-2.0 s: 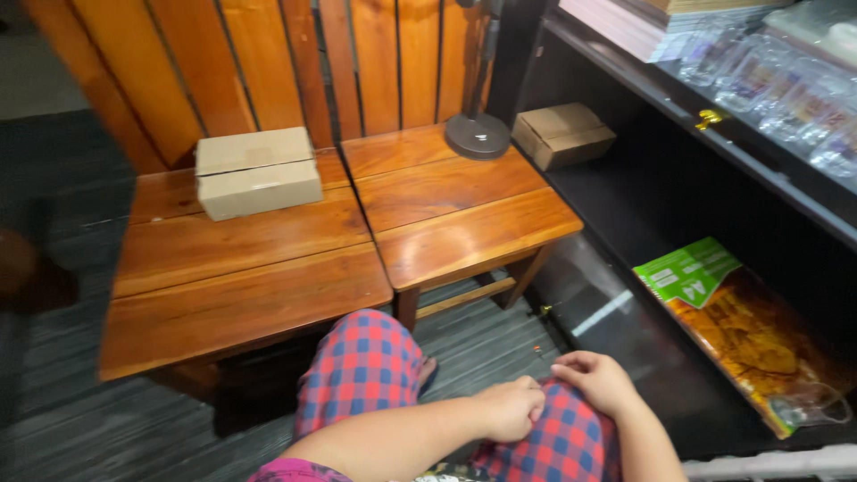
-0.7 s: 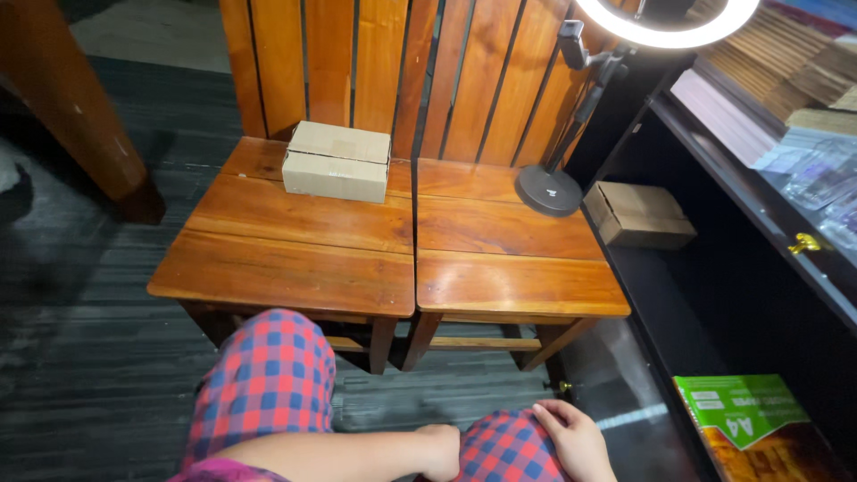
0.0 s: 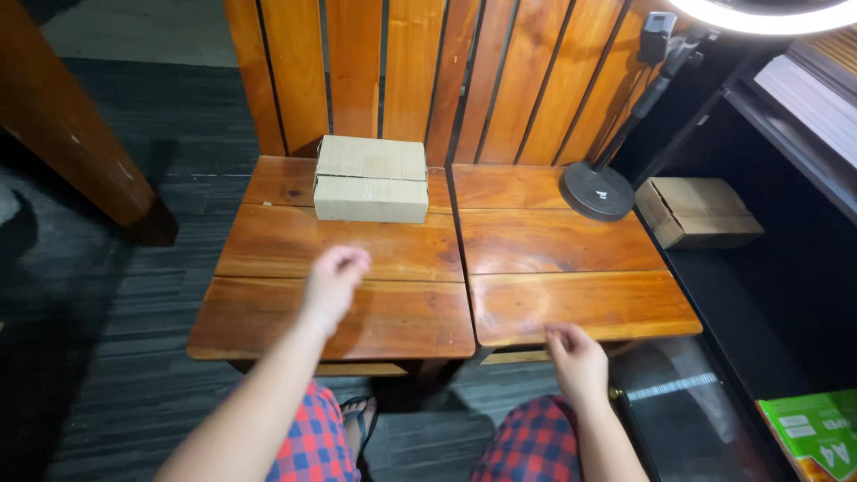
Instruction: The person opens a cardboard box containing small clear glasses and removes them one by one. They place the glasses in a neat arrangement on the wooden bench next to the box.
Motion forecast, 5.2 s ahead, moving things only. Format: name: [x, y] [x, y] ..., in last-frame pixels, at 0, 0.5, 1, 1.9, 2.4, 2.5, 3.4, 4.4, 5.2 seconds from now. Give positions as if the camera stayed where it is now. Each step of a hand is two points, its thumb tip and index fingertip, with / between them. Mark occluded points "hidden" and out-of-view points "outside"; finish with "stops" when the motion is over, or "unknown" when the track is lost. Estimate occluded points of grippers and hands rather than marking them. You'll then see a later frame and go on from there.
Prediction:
cardboard box of glasses: [371, 178] [371, 178] [377, 185] [435, 256] stops
left hand: [364, 264]/[367, 258] [325, 193]/[304, 189] [346, 193]/[320, 187] [384, 275]/[364, 258] [223, 286]/[201, 297] [218, 287]/[202, 303] [219, 281]/[207, 295] [385, 307]/[369, 281] [386, 298]/[373, 274]
right hand: [552, 336]/[548, 333] [428, 230]/[444, 209] [408, 228]/[431, 199] [497, 317]/[510, 310] [462, 337]/[459, 353] [463, 338]/[459, 353] [465, 331]/[453, 341] [495, 294]/[502, 277] [497, 284]/[498, 271]

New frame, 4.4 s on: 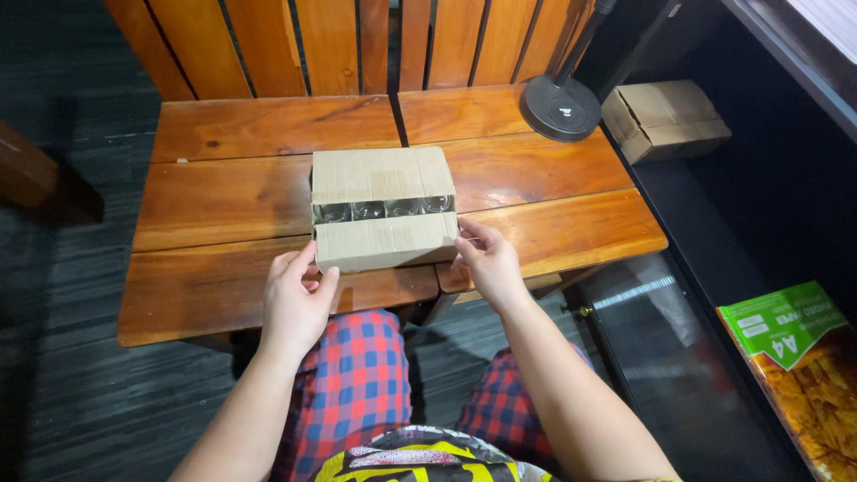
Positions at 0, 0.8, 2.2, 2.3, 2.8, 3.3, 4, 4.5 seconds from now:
cardboard box of glasses: [384, 209] [385, 208] [386, 234] [385, 236] [387, 232] [382, 219] [383, 220] [380, 209]
left hand: [333, 272]/[311, 245] [331, 263]/[314, 236] [339, 368]/[322, 334] [341, 373]/[317, 350] [318, 257]/[309, 247] [321, 163]/[316, 134] [338, 126]/[334, 145] [419, 222]/[415, 204]
right hand: [454, 241]/[461, 221] [454, 231]/[455, 216] [451, 330]/[458, 310] [452, 330]/[459, 314] [474, 247]/[478, 247] [440, 178]/[430, 153] [431, 154]/[421, 149] [455, 236]/[457, 206]

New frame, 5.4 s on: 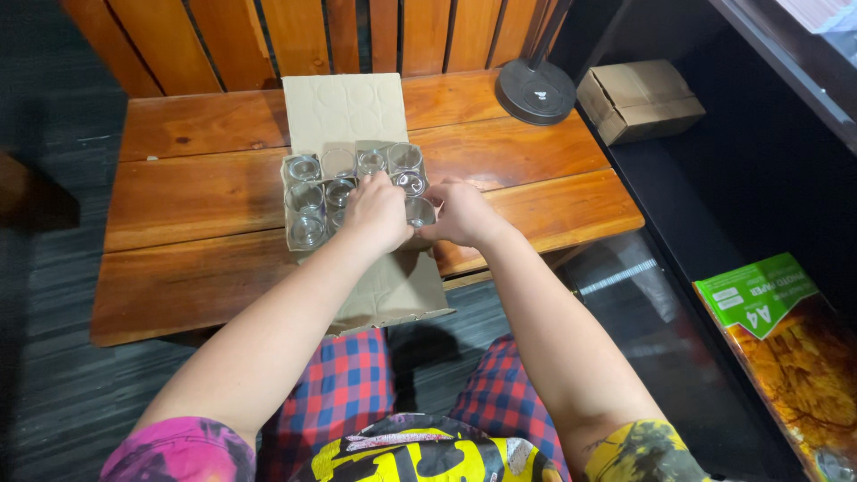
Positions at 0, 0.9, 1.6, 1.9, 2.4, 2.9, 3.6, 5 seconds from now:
small clear glass: [418, 214] [511, 195] [580, 147] [581, 128] [579, 121] stops
small clear glass: [380, 225] [380, 225] [380, 225] [380, 225] [380, 225] [380, 225] hidden [408, 206]
left hand: [410, 232]/[400, 206] [514, 212]/[508, 178] [573, 157]/[565, 142] [577, 140]/[571, 129] [580, 139]/[574, 119] [573, 163]/[565, 149] [415, 228]/[415, 197] [390, 237]/[390, 197]
right hand: [418, 233]/[423, 203] [510, 220]/[526, 174] [574, 152]/[598, 130] [574, 135]/[601, 114] [572, 129]/[601, 109] [564, 156]/[588, 140] [422, 220]/[428, 203] [393, 229]/[414, 189]

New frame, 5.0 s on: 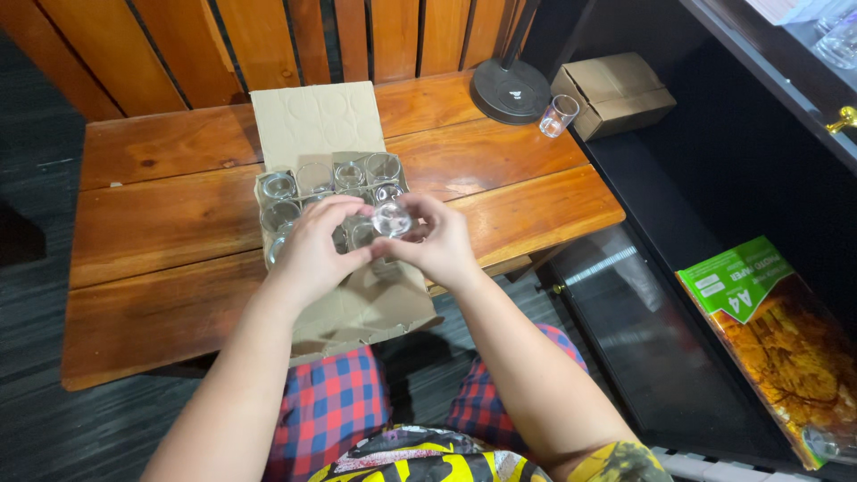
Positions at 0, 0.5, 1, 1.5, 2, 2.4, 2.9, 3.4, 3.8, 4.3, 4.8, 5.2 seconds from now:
small clear glass: [390, 221] [447, 200] [484, 196] [523, 156] [530, 130] [531, 125] stops
small clear glass: [359, 232] [359, 232] [359, 232] [359, 232] [359, 232] [359, 232] [359, 232] [359, 232] [359, 232] [354, 218] [349, 204] [349, 204]
left hand: [373, 254]/[370, 213] [441, 216]/[406, 181] [494, 216]/[478, 195] [526, 171]/[518, 156] [536, 146]/[520, 124] [533, 145]/[520, 135] [540, 139]/[522, 134] [549, 149]/[534, 152] [530, 196]/[528, 187] [371, 204]/[365, 188] [347, 227]/[330, 193] [346, 225]/[331, 194]
right hand: [376, 245]/[395, 202] [445, 218]/[468, 192] [483, 221]/[508, 194] [517, 173]/[538, 146] [523, 141]/[545, 123] [523, 140]/[545, 133] [531, 138]/[540, 141] [535, 146]/[542, 148] [512, 187]/[518, 183] [411, 214]/[415, 208] [362, 228]/[363, 188] [358, 228]/[362, 189]

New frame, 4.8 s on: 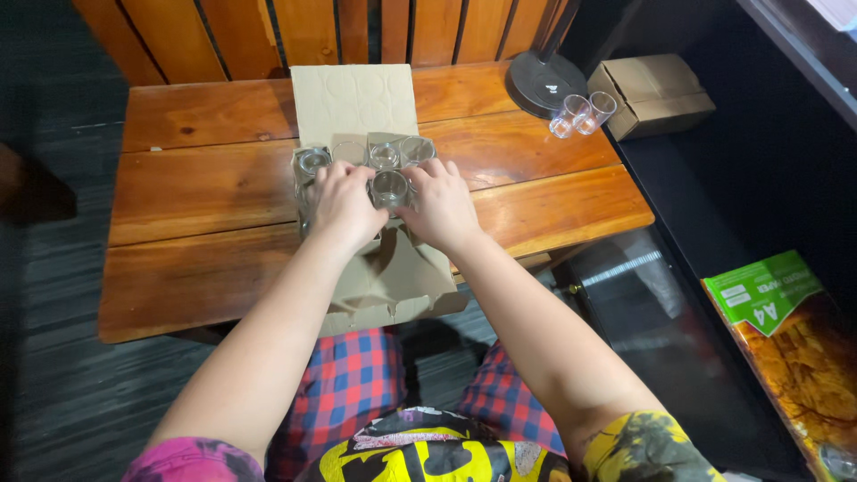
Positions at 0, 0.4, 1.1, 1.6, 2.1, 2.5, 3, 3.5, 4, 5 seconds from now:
small clear glass: [388, 189] [388, 188] [395, 188] [440, 168] [504, 167] [526, 135] [540, 122] stops
left hand: [385, 211]/[371, 176] [385, 209]/[372, 177] [388, 212]/[378, 176] [437, 194]/[434, 151] [506, 187]/[503, 150] [525, 152]/[522, 121] [543, 133]/[532, 114] [545, 133]/[531, 119] [537, 172]/[530, 155] [334, 246]/[338, 218]
right hand: [400, 213]/[405, 174] [395, 213]/[402, 175] [397, 214]/[404, 172] [439, 192]/[456, 147] [503, 185]/[527, 152] [524, 147]/[547, 121] [538, 135]/[556, 123] [540, 138]/[550, 136] [523, 152]/[528, 149] [368, 237]/[364, 210]

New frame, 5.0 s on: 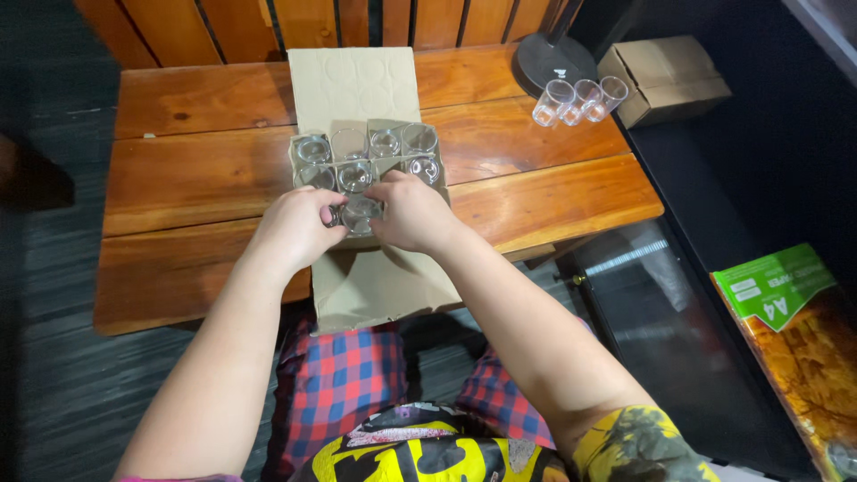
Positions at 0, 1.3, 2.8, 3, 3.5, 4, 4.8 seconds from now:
small clear glass: [356, 214] [371, 198] [522, 108] [527, 105] stops
left hand: [339, 233]/[342, 204] [367, 222]/[359, 183] [524, 129]/[515, 105] [529, 125]/[514, 107] [531, 115]/[515, 110] [516, 133]/[495, 119] [414, 195]/[408, 172]
right hand: [374, 225]/[369, 197] [379, 225]/[383, 182] [519, 131]/[540, 115] [525, 122]/[540, 117] [531, 119]/[539, 120] [519, 146]/[528, 140] [421, 202]/[435, 167]

